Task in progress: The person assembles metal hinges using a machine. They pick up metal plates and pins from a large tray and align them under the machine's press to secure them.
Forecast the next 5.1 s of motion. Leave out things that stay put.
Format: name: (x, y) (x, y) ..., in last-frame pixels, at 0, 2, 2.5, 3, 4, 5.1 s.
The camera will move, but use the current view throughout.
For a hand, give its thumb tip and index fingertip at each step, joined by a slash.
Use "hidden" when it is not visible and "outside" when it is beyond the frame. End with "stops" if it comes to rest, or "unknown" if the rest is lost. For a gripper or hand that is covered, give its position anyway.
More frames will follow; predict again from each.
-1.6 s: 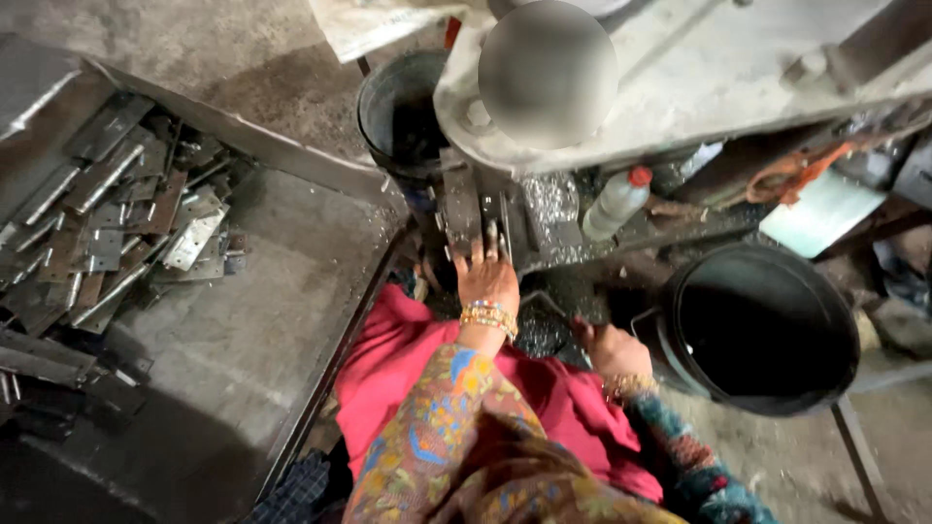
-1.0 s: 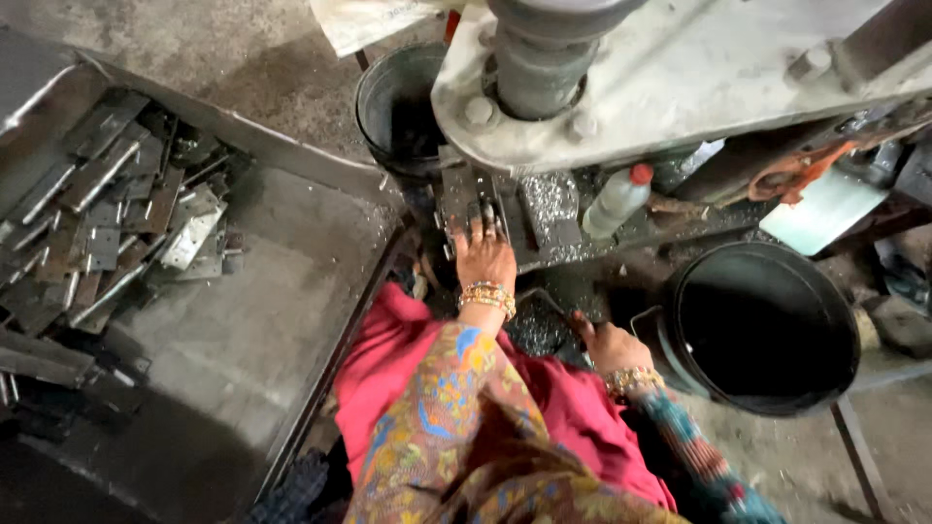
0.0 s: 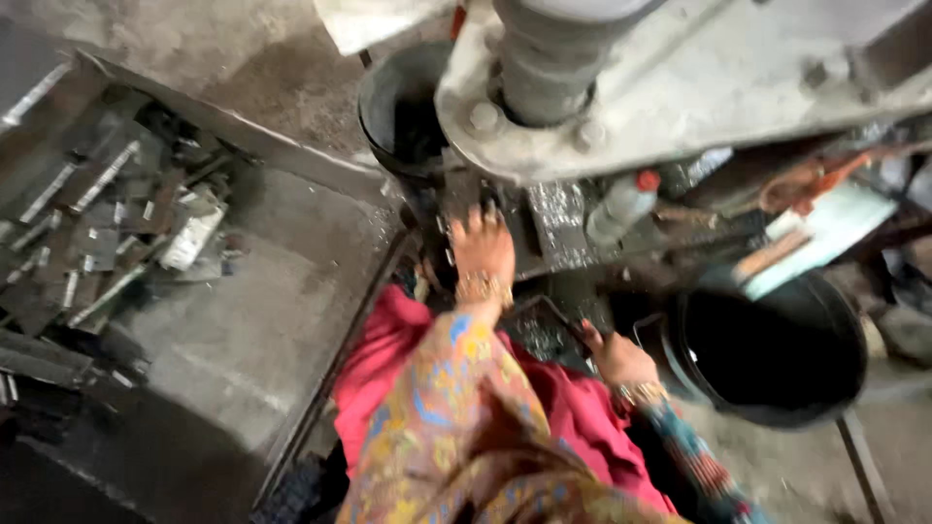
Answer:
metal machine lever handle: (577, 329) hidden (591, 321) (585, 322) (566, 314) (570, 310)
shiny steel hinge: hidden (248, 272) (290, 296) (309, 269) (508, 267) (503, 235)
left hand: (503, 231)/(497, 210) (264, 303)/(205, 286) (308, 343)/(267, 323) (314, 303)/(291, 290) (530, 296)/(523, 271) (514, 266)/(502, 242)

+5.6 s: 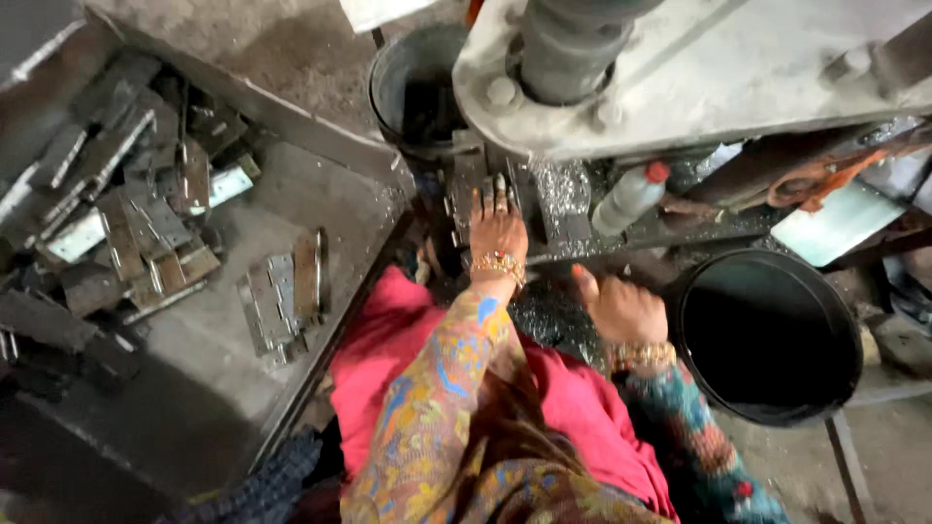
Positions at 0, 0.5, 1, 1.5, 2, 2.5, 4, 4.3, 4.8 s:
metal machine lever handle: (577, 275) (587, 309) (581, 315) (587, 295) (592, 295) (577, 287) (578, 322) (576, 322) (587, 323)
shiny steel hinge: (504, 192) (504, 187) (499, 173) (514, 214) (516, 219) (509, 214) (504, 201) (499, 178) (508, 178)
left hand: (515, 223)/(507, 202) (512, 216)/(508, 196) (502, 187)/(500, 166) (523, 279)/(510, 239) (539, 229)/(523, 232) (525, 245)/(515, 239) (514, 229)/(507, 224) (505, 194)/(497, 169) (325, 278)/(308, 266)
right hand: (578, 287)/(608, 314) (590, 312)/(611, 330) (586, 317)/(611, 336) (595, 255)/(612, 261) (600, 265)/(613, 267) (582, 274)/(603, 281) (583, 314)/(607, 338) (589, 328)/(612, 344) (594, 295)/(616, 304)

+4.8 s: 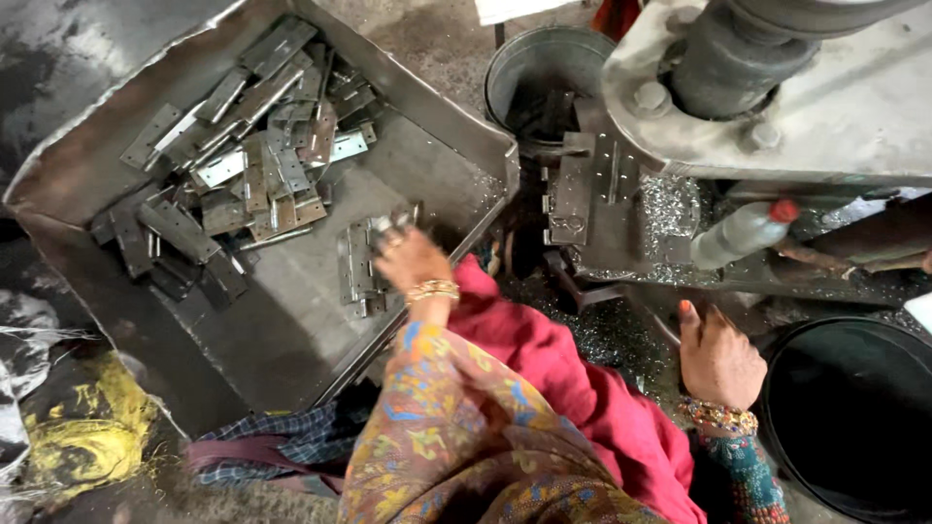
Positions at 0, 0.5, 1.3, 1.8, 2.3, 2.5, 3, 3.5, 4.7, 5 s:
metal machine lever handle: (670, 333) (668, 331) (691, 307) (669, 310) (662, 339) (671, 325) (666, 313) stops
brownish steel hinge: (403, 227) (419, 225) (615, 273) (607, 239) (618, 205) (619, 194) (612, 190) (615, 183) (614, 245) (618, 217)
left hand: (416, 238)/(404, 223) (404, 244)/(400, 233) (581, 277)/(583, 260) (599, 274)/(599, 245) (604, 242)/(607, 213) (608, 236)/(608, 216) (609, 222)/(603, 195) (615, 207)/(614, 181) (607, 276)/(613, 263) (627, 238)/(619, 233)
right hand: (685, 306)/(706, 321) (679, 310)/(698, 322) (629, 306)/(622, 286) (675, 321)/(691, 319) (664, 349)/(681, 351) (671, 332)/(692, 333) (667, 325)/(690, 323) (670, 328)/(692, 331) (660, 318)/(684, 326) (679, 319)/(684, 330)

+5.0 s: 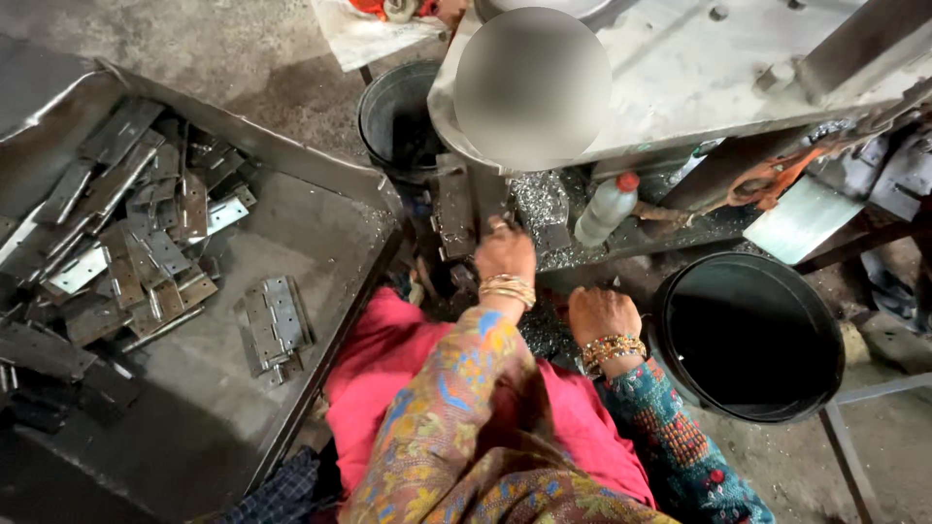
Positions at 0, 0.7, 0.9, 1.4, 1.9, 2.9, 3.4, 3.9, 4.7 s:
metal machine lever handle: (564, 303) (568, 327) (570, 323) (563, 292) (569, 313) (564, 324) (554, 293) stops
brownish steel hinge: (499, 226) (493, 224) (496, 224) (492, 209) (488, 198) (478, 198) hidden hidden hidden
blue-grey steel hinge: (280, 313) (280, 313) (280, 313) (280, 313) (280, 313) (280, 313) (280, 313) (307, 293) (317, 282)
left hand: (516, 242)/(509, 238) (501, 251)/(496, 228) (501, 249)/(494, 230) (499, 231)/(489, 211) (497, 227)/(490, 206) (490, 232)/(485, 218) (392, 283)/(356, 256) (313, 321)/(286, 301) (312, 289)/(282, 251)
right hand: (579, 302)/(586, 311) (569, 338)/(587, 330) (574, 329)/(585, 325) (567, 296)/(584, 298) (574, 315)/(587, 318) (559, 334)/(576, 331) (560, 288)/(576, 283) (565, 286)/(580, 288) (564, 288)/(579, 295)

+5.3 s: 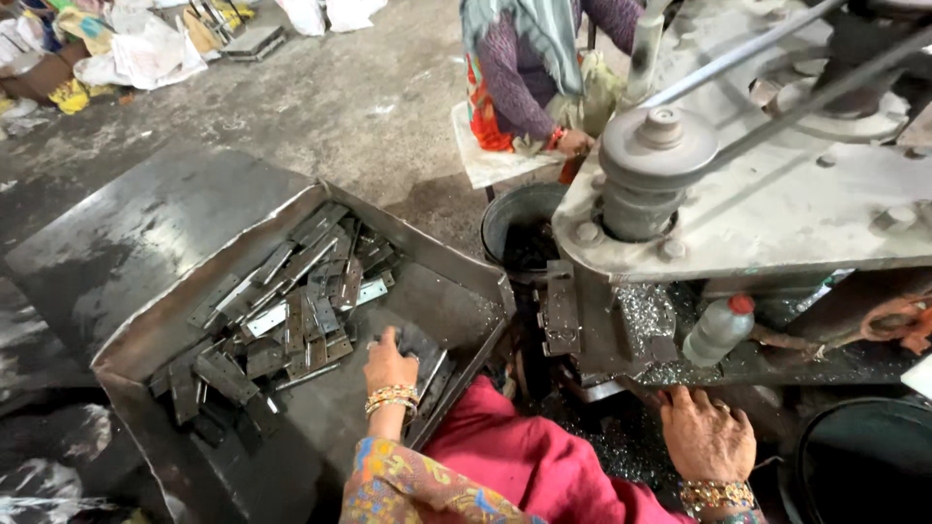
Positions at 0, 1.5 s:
metal machine lever handle: (652, 397) (662, 415)
blue-grey steel hinge: (418, 354) (587, 323)
left hand: (407, 354)/(391, 330) (600, 343)/(592, 324)
right hand: (663, 401)/(680, 401) (664, 419)/(690, 428)

